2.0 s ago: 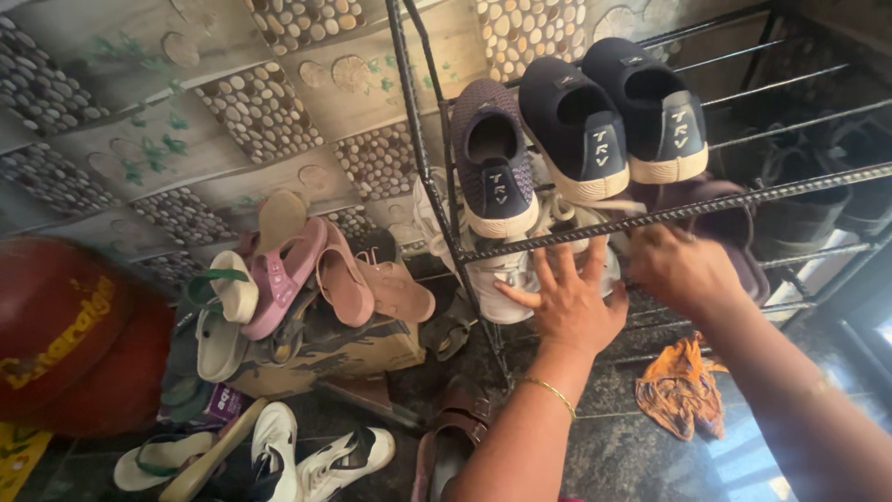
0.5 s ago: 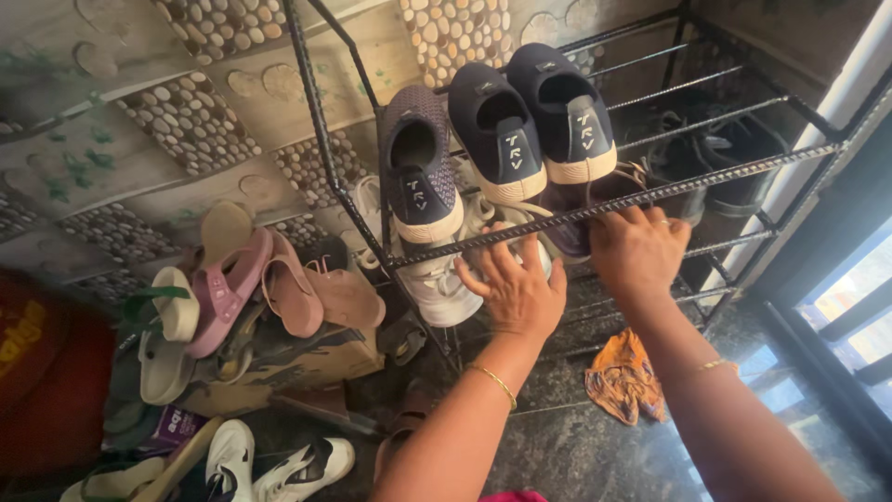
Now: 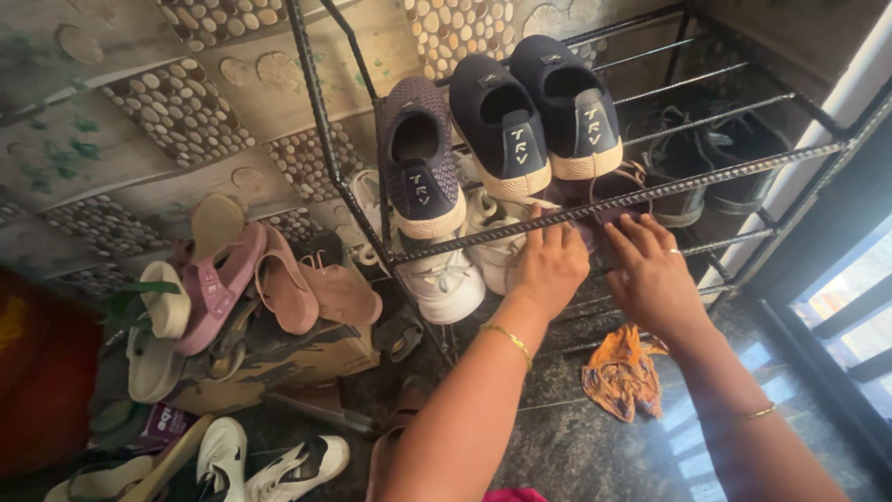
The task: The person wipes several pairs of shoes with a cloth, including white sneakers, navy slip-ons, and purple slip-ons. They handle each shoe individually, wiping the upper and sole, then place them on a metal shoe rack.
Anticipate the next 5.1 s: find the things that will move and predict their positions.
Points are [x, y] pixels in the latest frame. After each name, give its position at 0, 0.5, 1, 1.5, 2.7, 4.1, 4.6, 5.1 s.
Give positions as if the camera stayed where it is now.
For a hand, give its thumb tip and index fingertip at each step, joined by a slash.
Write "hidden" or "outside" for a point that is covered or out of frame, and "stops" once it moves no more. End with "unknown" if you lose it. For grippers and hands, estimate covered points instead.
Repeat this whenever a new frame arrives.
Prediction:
purple flat sandal: [564, 206] [580, 222] [583, 220] [577, 228] [579, 205] [572, 208] [561, 233] [561, 233]
purple flat sandal: [622, 198] [639, 208] [636, 195] [626, 194] [624, 226] stops
left hand: [573, 251]/[570, 233] [575, 265]/[583, 253] [585, 271]/[585, 276] [580, 274]/[586, 274] [652, 279]/[643, 231] [625, 270]/[625, 246] [515, 298]/[422, 292] [371, 283]/[361, 282]
right hand: [610, 272]/[608, 221] [634, 283]/[627, 240] [602, 224]/[615, 217] [605, 209]/[608, 210] [660, 209]/[696, 157] [642, 230]/[704, 186] [518, 297]/[534, 238] [469, 264]/[505, 213]

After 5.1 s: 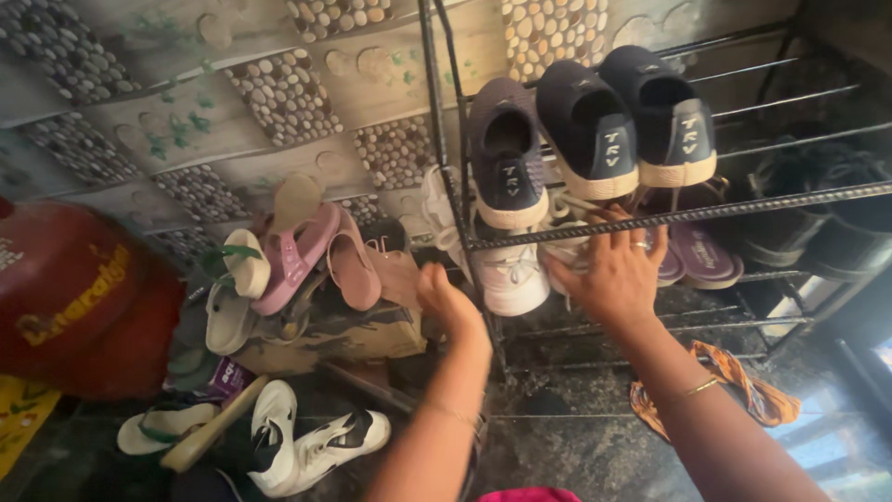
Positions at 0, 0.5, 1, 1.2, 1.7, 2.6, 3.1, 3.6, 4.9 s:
orange patterned cloth: [725, 379] [725, 379] [725, 379] [725, 379] [725, 379] [723, 414] [704, 400] [738, 282] outside
navy slip-on shoe: [587, 130] [587, 130] [587, 130] [587, 130] [587, 130] [587, 130] [587, 130] [587, 130] [842, 69]
navy slip-on shoe: [659, 116] [659, 116] [659, 116] [659, 116] [659, 116] [659, 116] [659, 116] [659, 116] outside
purple flat sandal: [661, 251] [661, 251] [661, 251] [661, 251] [655, 243] [681, 217] stops
purple flat sandal: [704, 244] [704, 244] [704, 244] [704, 244] [701, 237] [777, 205] stops
left hand: [442, 267]/[429, 266] [477, 217]/[457, 215] [467, 225]/[458, 213] [484, 278]/[458, 256] [645, 284]/[648, 256] [754, 346]/[781, 297] [740, 334]/[753, 287] [747, 303]/[730, 260] [887, 148]/[852, 72]
right hand: [546, 260]/[591, 215] [544, 258]/[606, 230] [544, 270]/[607, 233] [602, 293]/[637, 256] [667, 293]/[683, 251] [676, 404]/[698, 353] [725, 371]/[731, 357] [742, 313]/[762, 274] outside

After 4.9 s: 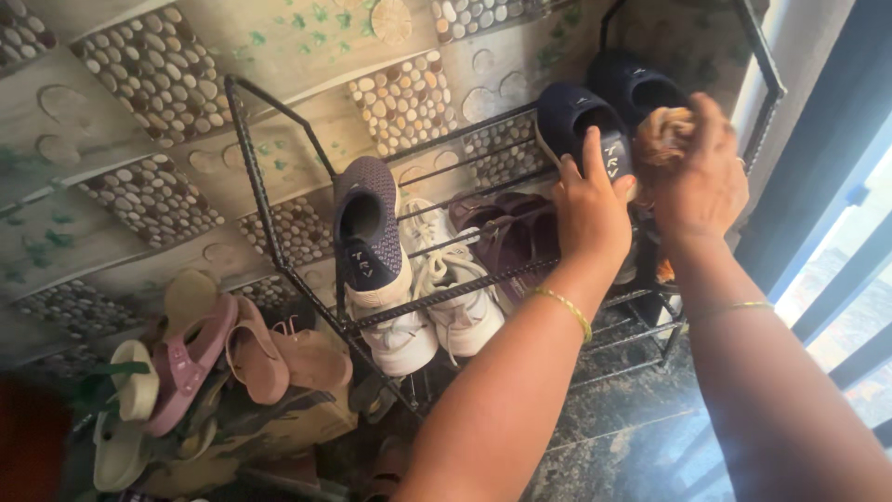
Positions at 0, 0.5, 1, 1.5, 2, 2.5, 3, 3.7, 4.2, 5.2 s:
orange patterned cloth: [666, 137] [596, 240] [159, 319] outside outside outside outside outside outside outside
navy slip-on shoe: [638, 95] [630, 116] hidden hidden hidden hidden hidden hidden hidden hidden
purple knit slip-on shoe: hidden hidden hidden outside outside outside outside outside outside [104, 501]
left hand: [633, 186]/[591, 135] [580, 272]/[563, 204] [298, 343]/[228, 268] outside outside outside outside outside outside outside
right hand: [663, 150]/[699, 99] [588, 220]/[628, 206] [298, 267]/[312, 221] outside outside outside outside outside outside [145, 437]/[108, 430]

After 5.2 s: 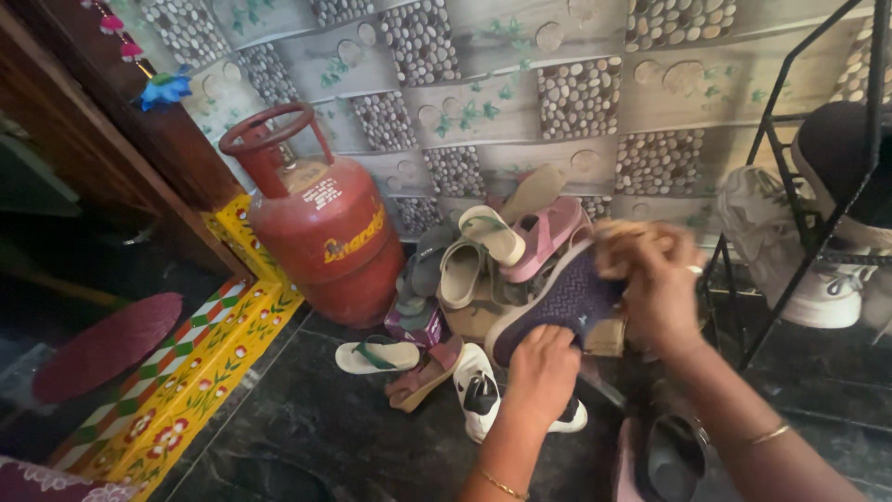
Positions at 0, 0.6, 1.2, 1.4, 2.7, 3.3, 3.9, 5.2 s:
orange patterned cloth: [630, 245] [623, 235] [379, 148] [345, 216] [347, 194] [340, 147] [393, 157] [457, 250]
purple knit slip-on shoe: [560, 304] [552, 268] [365, 138] [341, 190] [309, 224] [345, 234] [405, 218] [448, 274]
left hand: [570, 358]/[570, 356] [571, 317]/[565, 302] [372, 198]/[420, 176] [309, 226]/[368, 191] [325, 241]/[375, 219] [352, 276]/[382, 254] [451, 281]/[438, 270] [391, 259]/[473, 240]
right hand: [622, 273]/[610, 255] [628, 261]/[623, 236] [386, 198]/[395, 168] [376, 266]/[350, 224] [370, 241]/[342, 212] [369, 171]/[335, 150] [420, 156]/[406, 134] [486, 283]/[484, 250]

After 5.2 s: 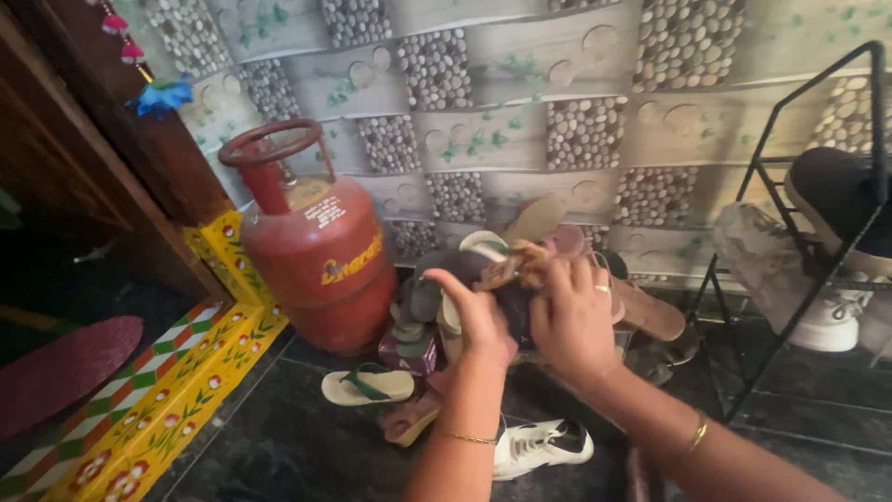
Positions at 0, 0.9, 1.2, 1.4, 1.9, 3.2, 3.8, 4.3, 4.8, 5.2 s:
orange patterned cloth: [513, 265] [641, 263] [676, 326] [693, 322] outside outside outside outside outside outside
purple knit slip-on shoe: [845, 206] [845, 206] [845, 206] [845, 206] [845, 206] outside outside outside outside outside
purple knit slip-on shoe: [495, 290] [609, 295] [627, 268] [617, 234] outside outside outside outside outside outside
left hand: [433, 275]/[513, 256] [586, 284]/[605, 279] [627, 306]/[598, 294] [650, 266]/[623, 289] outside outside outside outside outside outside
right hand: [543, 299]/[543, 265] [637, 242]/[605, 246] [675, 254]/[641, 290] [675, 302]/[666, 296] outside outside outside outside outside outside

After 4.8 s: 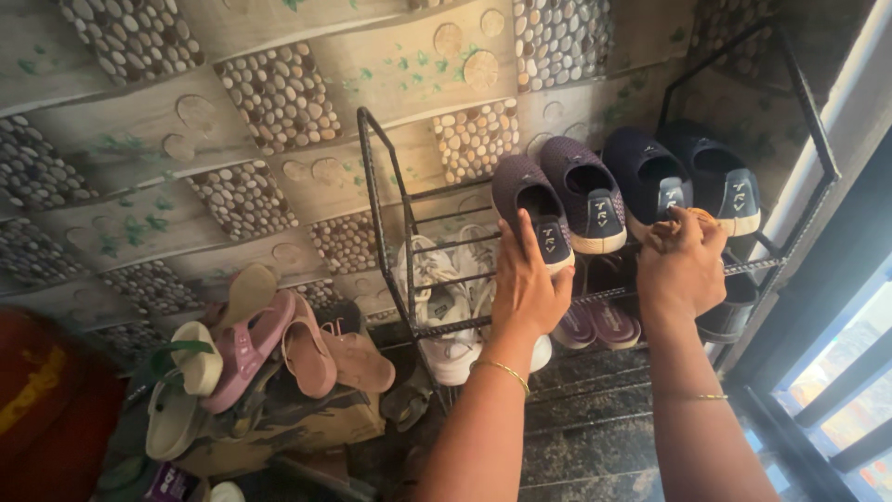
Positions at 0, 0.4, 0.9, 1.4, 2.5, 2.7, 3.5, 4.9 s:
orange patterned cloth: [683, 223] [659, 255] [654, 256] [565, 262] [327, 410] [306, 426] [258, 473] [58, 433]
white sneaker with black heel: [227, 494] [227, 494] [227, 494] [227, 494] [227, 494] [227, 494] outside [175, 472]
left hand: [569, 269]/[515, 211] [571, 272]/[517, 211] [603, 301]/[516, 242] [574, 396]/[536, 309] [301, 475]/[269, 402] [265, 490]/[242, 418] outside [80, 464]/[145, 430]
right hand: [649, 241]/[674, 214] [643, 253]/[663, 241] [643, 259]/[667, 242] [552, 269]/[584, 234] [331, 415]/[326, 385] [304, 435]/[311, 396] [246, 481]/[270, 456] [36, 494]/[32, 451]

